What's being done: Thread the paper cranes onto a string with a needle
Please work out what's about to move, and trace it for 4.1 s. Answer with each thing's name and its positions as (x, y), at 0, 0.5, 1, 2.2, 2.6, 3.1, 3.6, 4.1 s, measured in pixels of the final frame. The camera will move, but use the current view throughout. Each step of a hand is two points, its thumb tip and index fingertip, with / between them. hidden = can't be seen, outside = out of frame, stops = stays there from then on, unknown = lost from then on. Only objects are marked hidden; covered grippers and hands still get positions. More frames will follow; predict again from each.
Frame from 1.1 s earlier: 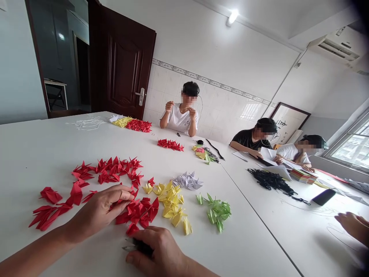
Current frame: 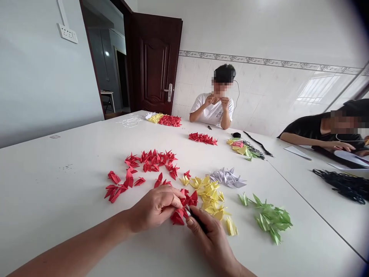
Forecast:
black thread snips: (195, 218) (194, 217) (195, 218) (194, 218) (195, 218) (193, 225) (189, 230) (186, 232)
red paper crane: (181, 203) (182, 207) (182, 210) (181, 210) (181, 208) (173, 194) stops
left hand: (174, 205)/(182, 212) (177, 207)/(184, 216) (177, 208)/(184, 216) (177, 209)/(184, 217) (175, 206)/(182, 212) (171, 194)/(174, 196) (173, 195)/(177, 199) (173, 196)/(178, 199)
right hand: (188, 217)/(184, 211) (187, 215)/(184, 221) (187, 216)/(183, 218) (188, 217)/(183, 217) (188, 218)/(184, 213) (183, 226)/(180, 223) (178, 232)/(176, 227) (176, 238)/(174, 232)

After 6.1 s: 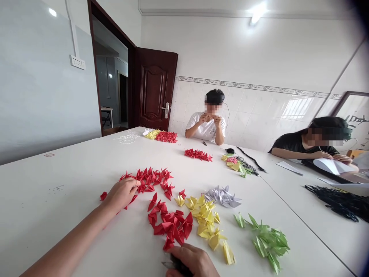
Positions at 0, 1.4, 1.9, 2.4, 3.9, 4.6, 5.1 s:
black thread snips: (178, 266) (183, 261) (195, 242) (200, 240) (191, 260) (193, 246) (190, 243)
red paper crane: hidden (162, 202) (175, 221) (183, 234) (167, 218) (173, 224) (175, 231)
left hand: (137, 187)/(141, 188) (159, 205)/(164, 201) (168, 225)/(179, 221) (170, 236)/(184, 236) (162, 215)/(170, 218) (167, 222)/(177, 226) (170, 231)/(178, 240)
right hand: outside/(163, 260) (171, 265)/(167, 251) (187, 241)/(183, 232) (193, 238)/(190, 230) (181, 257)/(178, 259) (181, 245)/(178, 240) (179, 242)/(177, 242)

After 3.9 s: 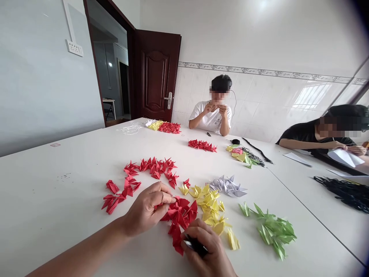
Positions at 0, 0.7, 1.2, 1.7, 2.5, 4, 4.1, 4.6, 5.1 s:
black thread snips: (195, 245) (197, 232) (194, 230) (196, 230) (187, 258) (199, 227) (197, 229) (189, 233) (192, 231)
red paper crane: (172, 205) (178, 212) (180, 218) (180, 216) (173, 207) hidden hidden hidden hidden
red paper crane: (178, 243) (178, 243) (178, 243) (178, 243) (178, 243) (184, 219) (183, 219) (180, 228) (182, 227)
left hand: (167, 202)/(174, 206) (171, 209)/(181, 214) (175, 218)/(183, 226) (172, 212)/(181, 217) (168, 203)/(177, 207) (178, 216)/(179, 216) (179, 218)/(177, 219) (180, 223)/(178, 228) (180, 226)/(180, 227)
right hand: (186, 242)/(183, 244) (186, 231)/(183, 226) (184, 228)/(182, 228) (185, 229)/(185, 236) (182, 260)/(173, 258) (198, 228)/(189, 224) (196, 229)/(188, 228) (189, 235)/(185, 241) (190, 233)/(184, 237)

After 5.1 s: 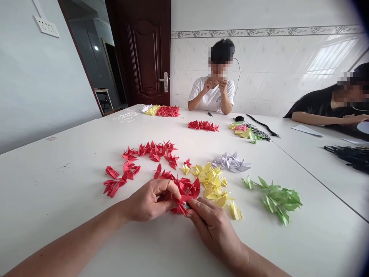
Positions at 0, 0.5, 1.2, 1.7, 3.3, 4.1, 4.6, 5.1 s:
black thread snips: (191, 207) (189, 209) (191, 211) (191, 210) (189, 228) (187, 225) stops
red paper crane: hidden hidden hidden hidden hidden hidden (146, 165) (165, 180)
left hand: (178, 203)/(178, 204) (171, 205)/(179, 207) (173, 207)/(181, 208) (177, 205)/(179, 206) (141, 159)/(146, 158) unknown
right hand: (188, 209)/(184, 212) (187, 210)/(186, 219) (189, 212)/(187, 221) (190, 209)/(185, 216) (180, 227)/(177, 223) (177, 229)/(176, 224) (178, 229)/(175, 222) (179, 227)/(175, 220)

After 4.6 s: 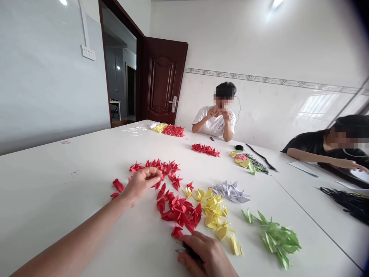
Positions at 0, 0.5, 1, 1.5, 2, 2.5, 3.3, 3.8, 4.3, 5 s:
black thread snips: (191, 252) (192, 251) (194, 248) (190, 257) (190, 257) (190, 259) (189, 258) (192, 249) (197, 233) (195, 232)
red paper crane: (157, 183) (173, 200) (179, 207) (168, 199) (150, 190) hidden hidden hidden hidden hidden
red paper crane: hidden hidden hidden hidden hidden hidden (139, 176) (172, 201) (182, 217) (184, 221)
left hand: (161, 178)/(161, 176) (172, 195)/(172, 188) (177, 201)/(179, 193) (168, 195)/(170, 184) (152, 185)/(160, 180) (146, 175)/(152, 175) (139, 174)/(142, 177) (172, 203)/(183, 192) (182, 222)/(192, 214) (182, 226)/(194, 217)
right hand: (181, 255)/(178, 248) (183, 253)/(178, 246) (186, 249)/(181, 243) (181, 262)/(176, 252) (182, 264)/(176, 252) (181, 263)/(175, 250) (180, 262)/(174, 247) (186, 253)/(179, 242) (195, 234)/(187, 228) (194, 234)/(187, 231)

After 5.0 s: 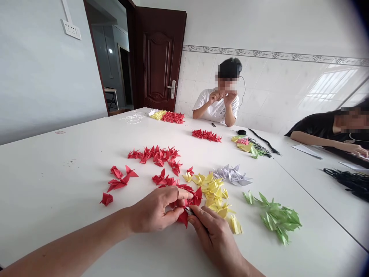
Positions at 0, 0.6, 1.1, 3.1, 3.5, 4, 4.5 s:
black thread snips: (193, 214) (193, 214) (190, 218) (187, 234) (186, 234) (188, 235) (202, 222)
red paper crane: (182, 204) (182, 204) (169, 188) hidden hidden hidden hidden
red paper crane: hidden hidden hidden hidden (154, 163) (162, 178) (171, 194)
left hand: (180, 209)/(192, 200) (180, 210)/(191, 203) (171, 190)/(178, 187) unknown
right hand: (193, 217)/(185, 213) (192, 216)/(185, 213) (188, 219)/(183, 216) (179, 238)/(175, 235) (177, 239)/(171, 228) (177, 238)/(172, 227) (191, 221)/(188, 206)

